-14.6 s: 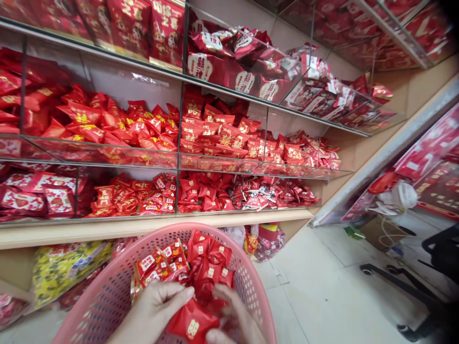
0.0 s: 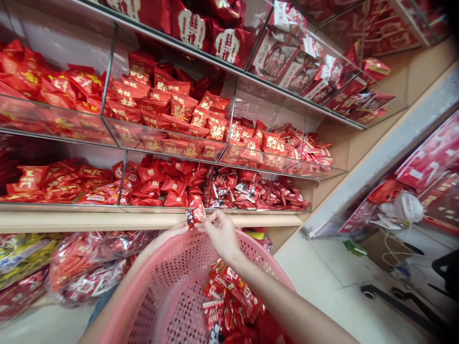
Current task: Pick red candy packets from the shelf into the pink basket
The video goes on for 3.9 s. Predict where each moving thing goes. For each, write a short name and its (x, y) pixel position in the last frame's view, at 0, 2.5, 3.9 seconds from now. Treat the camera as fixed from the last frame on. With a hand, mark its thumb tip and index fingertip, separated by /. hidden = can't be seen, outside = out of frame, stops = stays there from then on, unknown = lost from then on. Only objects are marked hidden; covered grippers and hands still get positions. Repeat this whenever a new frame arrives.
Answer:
red and white cartoon candy packet: (195, 213) (202, 323) (202, 323)
left hand: (189, 227)/(197, 224) (195, 229)/(206, 232) (188, 225)/(196, 220)
right hand: (201, 214)/(208, 222) (252, 200)/(249, 199) (202, 215)/(196, 221)

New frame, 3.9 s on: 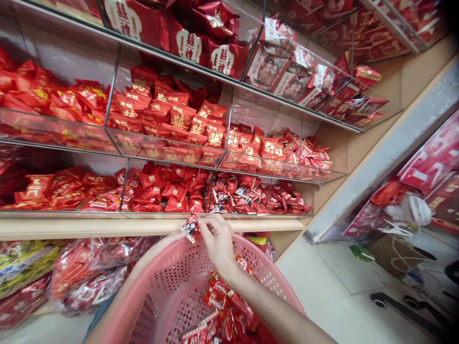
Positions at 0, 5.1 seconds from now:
red and white cartoon candy packet: (191, 227) (195, 302)
left hand: (188, 231)/(197, 225) (189, 237)/(189, 239)
right hand: (202, 221)/(196, 226) (198, 253)/(203, 257)

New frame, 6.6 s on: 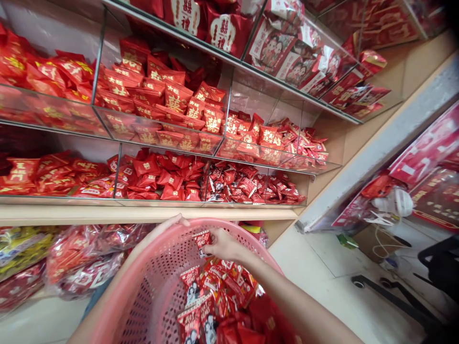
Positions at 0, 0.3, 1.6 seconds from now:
red and white cartoon candy packet: (203, 243) (194, 250) (193, 259)
right hand: (205, 250)/(203, 244) (197, 257)/(197, 251) (244, 188)/(242, 184)

